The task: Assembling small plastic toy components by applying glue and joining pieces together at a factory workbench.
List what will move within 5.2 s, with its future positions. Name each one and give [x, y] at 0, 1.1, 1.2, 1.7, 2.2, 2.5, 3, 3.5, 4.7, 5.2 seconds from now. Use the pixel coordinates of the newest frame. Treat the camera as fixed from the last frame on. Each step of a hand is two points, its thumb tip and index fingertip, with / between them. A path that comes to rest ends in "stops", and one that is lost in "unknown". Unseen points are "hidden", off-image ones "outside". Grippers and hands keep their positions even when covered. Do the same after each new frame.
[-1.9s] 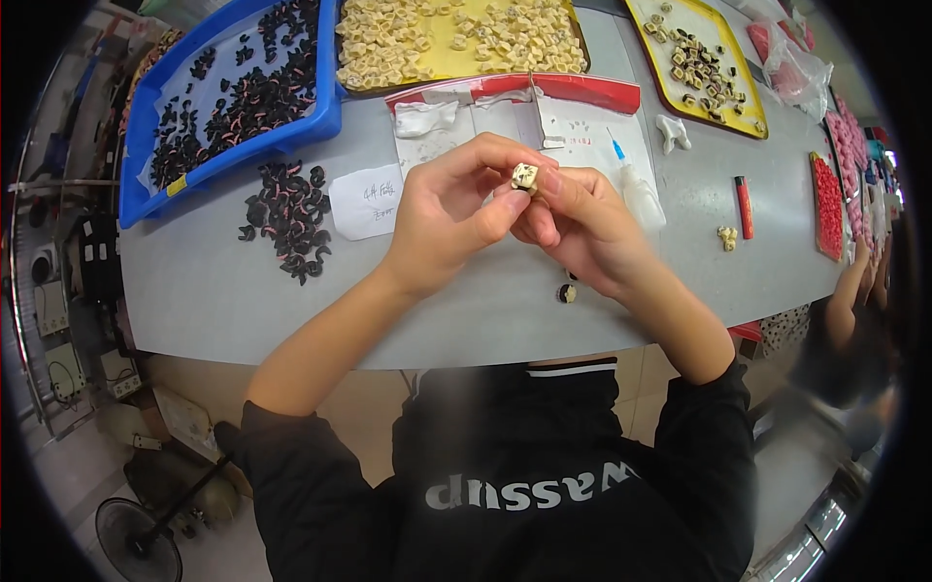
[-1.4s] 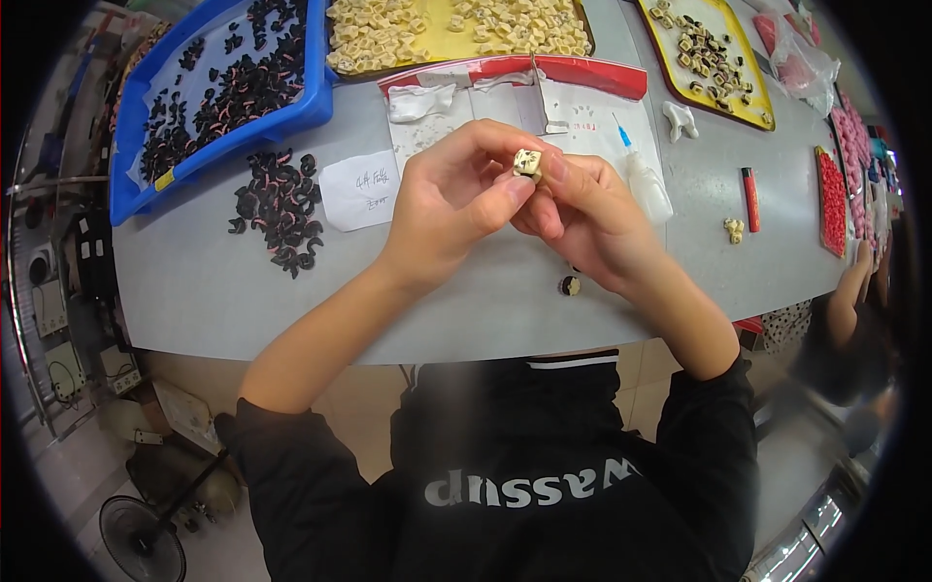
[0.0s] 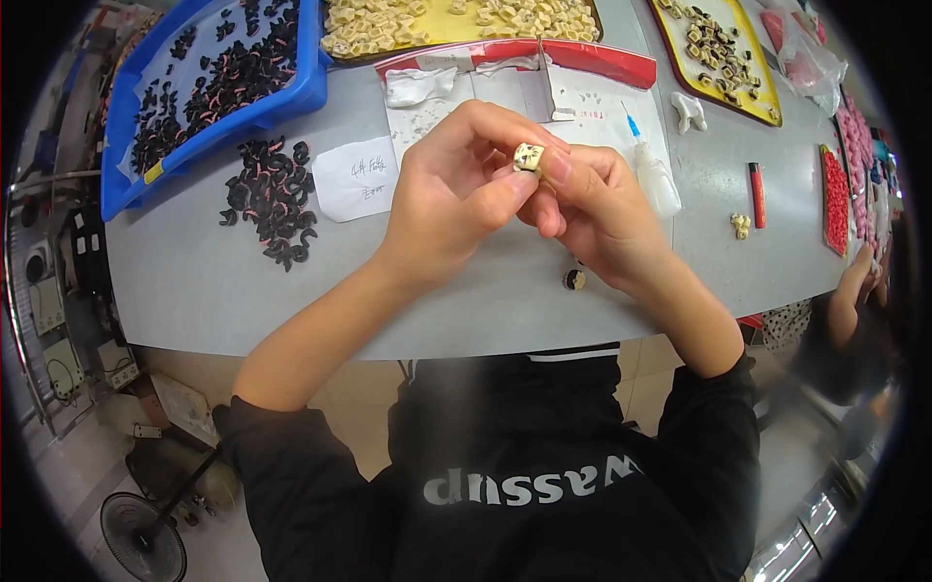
cream toy head with black hair: [529, 159] [523, 162] [525, 164] [520, 168] [602, 248] stops
left hand: [528, 174]/[536, 147] [524, 174]/[532, 162] [525, 176]/[534, 163] [527, 189]/[525, 160] [545, 257]/[569, 242] [540, 243]/[559, 225] [526, 188]/[542, 183] [532, 191]/[548, 188] [522, 176]/[536, 173] [502, 165]/[518, 162]
right hand: [554, 147]/[531, 203] [546, 157]/[515, 200] [547, 162]/[516, 198] [545, 153]/[512, 203] [728, 175]/[731, 149] [699, 409]/[733, 409] outside outside unknown

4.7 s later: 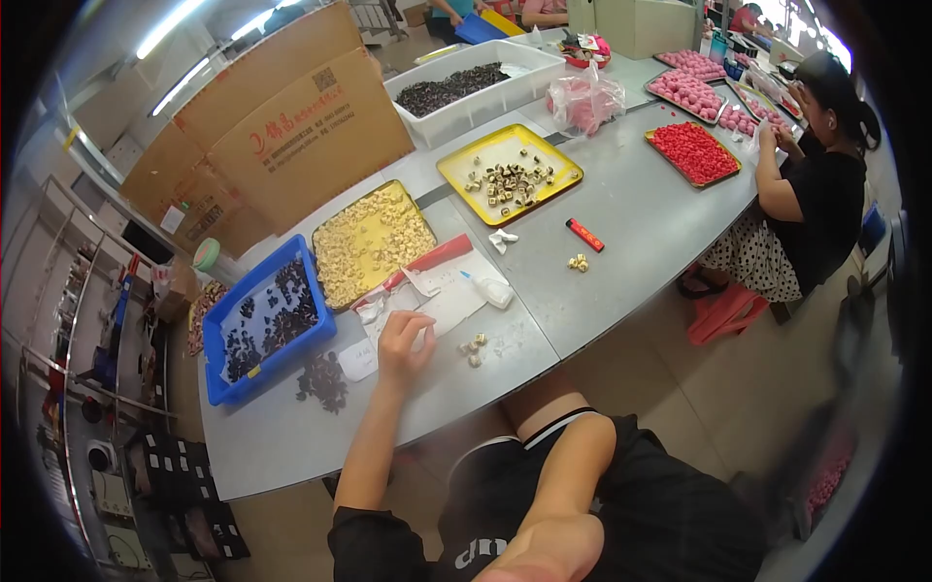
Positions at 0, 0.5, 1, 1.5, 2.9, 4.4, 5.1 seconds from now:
black curved toy hair piece: hidden hidden hidden hidden [295, 400] [446, 330] [422, 327]
glue bottle with blue nozzle: [492, 290] [492, 290] [492, 290] [492, 290] [492, 290] [459, 245] [450, 273]
left hand: [426, 330]/[430, 324] [407, 326]/[408, 321] [286, 385]/[287, 382] [302, 403]/[287, 395] [294, 401]/[289, 395] [455, 342]/[443, 319] [443, 337]/[403, 317]
right hand: [473, 574]/outside [551, 522]/outside [561, 579]/[499, 560] [654, 559]/[684, 567] [525, 340]/[492, 372] [459, 231]/[446, 241] [446, 247]/[430, 261]

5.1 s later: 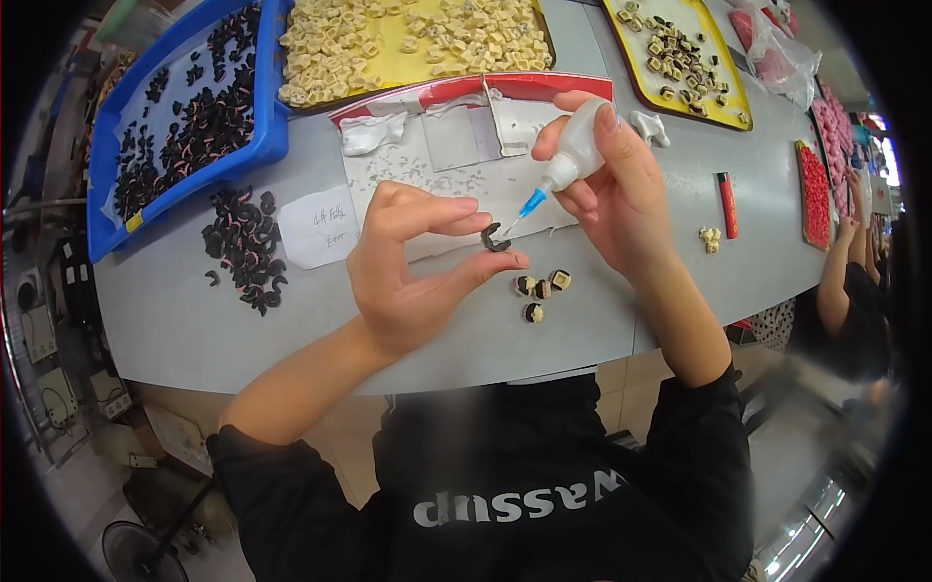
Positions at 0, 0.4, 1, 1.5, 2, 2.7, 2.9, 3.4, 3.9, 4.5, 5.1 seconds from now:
black curved toy hair piece: [492, 239] [497, 242] [496, 242] [496, 243] [497, 244] [501, 246] [499, 246] [499, 240] [454, 206] [467, 193] [466, 194]
glue bottle with blue nozzle: [578, 145] [578, 147] [578, 149] [579, 149] [580, 148] [581, 145] [582, 145] [594, 137] [693, 154] [614, 175] [624, 190]
left hand: [517, 266]/[466, 208] [518, 267]/[474, 222] [520, 267]/[476, 222] [520, 267]/[474, 225] [521, 269]/[474, 228] [522, 272]/[481, 229] [523, 272]/[478, 228] [522, 268]/[475, 226] [466, 218]/[422, 192] [483, 205]/[437, 184] [480, 205]/[442, 183]

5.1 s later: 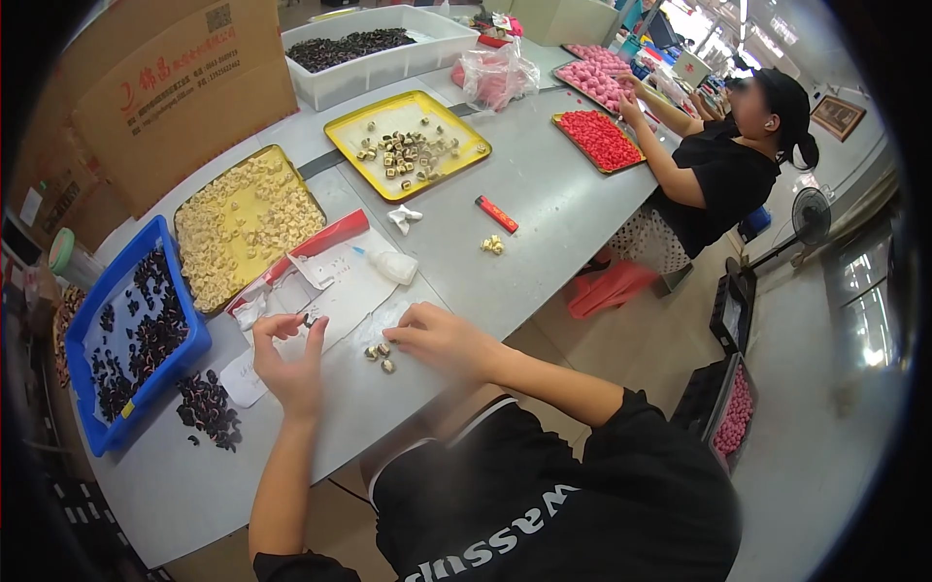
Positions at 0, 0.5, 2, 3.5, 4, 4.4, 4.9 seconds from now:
cream toy head with black hair: [389, 338] [387, 331] [331, 288] [368, 346] stops
right hand: [407, 354]/[394, 335] [400, 335]/[390, 324] [336, 298]/[323, 286] [399, 228]/[391, 220] [319, 287]/[310, 277] [313, 298]/[307, 286] [314, 304]/[311, 291]

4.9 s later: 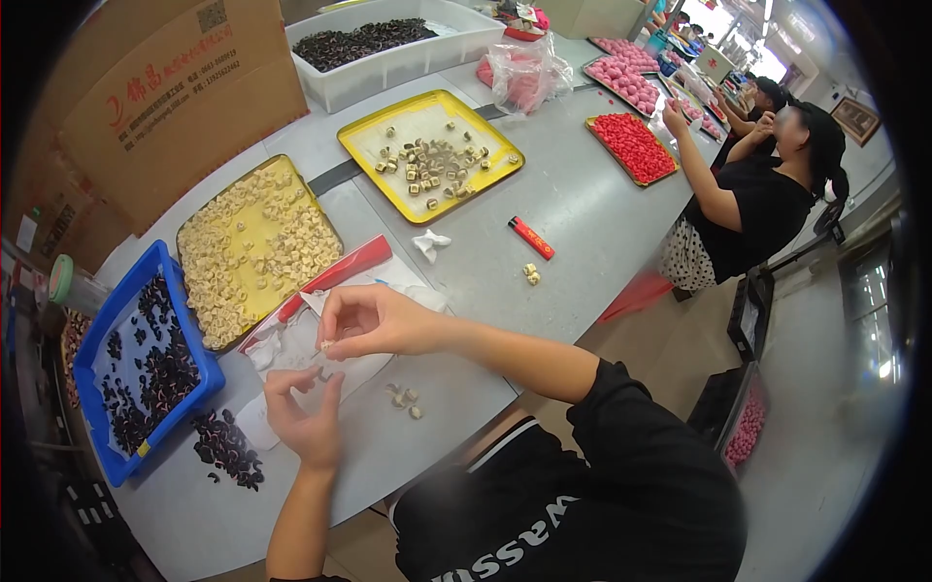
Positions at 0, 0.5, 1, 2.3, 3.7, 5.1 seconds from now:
black curved toy hair piece: [323, 375] [324, 377] [324, 376] [314, 375] [329, 373] [350, 395]
cream toy face piece: [325, 346] [324, 351] [323, 357] [324, 361] [338, 363] [354, 391]
left hand: [336, 379]/[308, 377] [337, 380]/[308, 378] [335, 380]/[307, 379] [331, 381]/[297, 379] [350, 378]/[311, 379] [375, 396]/[334, 406]
right hand: [334, 356]/[330, 339] [334, 362]/[325, 346] [335, 364]/[325, 352] [336, 368]/[323, 354] [344, 363]/[339, 352] [358, 394]/[355, 347]

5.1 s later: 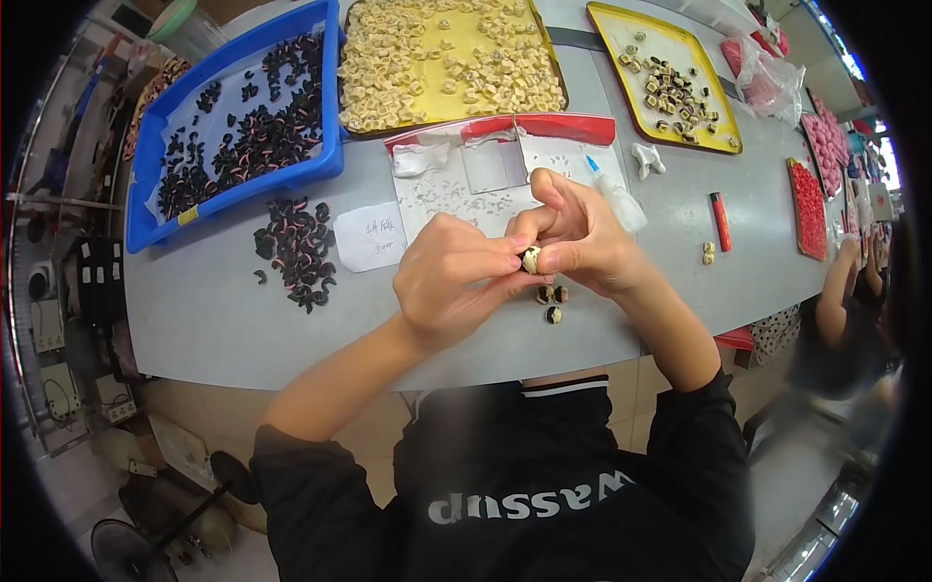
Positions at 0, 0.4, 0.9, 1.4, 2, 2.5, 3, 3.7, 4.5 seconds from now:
black curved toy hair piece: [523, 260] [523, 263] [520, 261] [532, 307] hidden hidden hidden hidden [526, 335]
cream toy face piece: [532, 259] [532, 263] [527, 261] [538, 305] [540, 336] [539, 341] [539, 339] [539, 350] [538, 335]
left hand: [541, 276]/[510, 264] [541, 280]/[510, 268] [539, 276]/[512, 264] [539, 315]/[530, 291] [542, 352]/[533, 320] [538, 355]/[528, 323] [538, 349]/[530, 326] [537, 360]/[528, 337] [533, 343]/[527, 326]
right hand: [538, 265]/[554, 212] [540, 269]/[557, 213] [536, 270]/[549, 207] [549, 318]/[559, 230] [555, 363]/[557, 251] [555, 367]/[554, 258] [558, 365]/[554, 257] [551, 376]/[554, 266] [562, 343]/[528, 266]

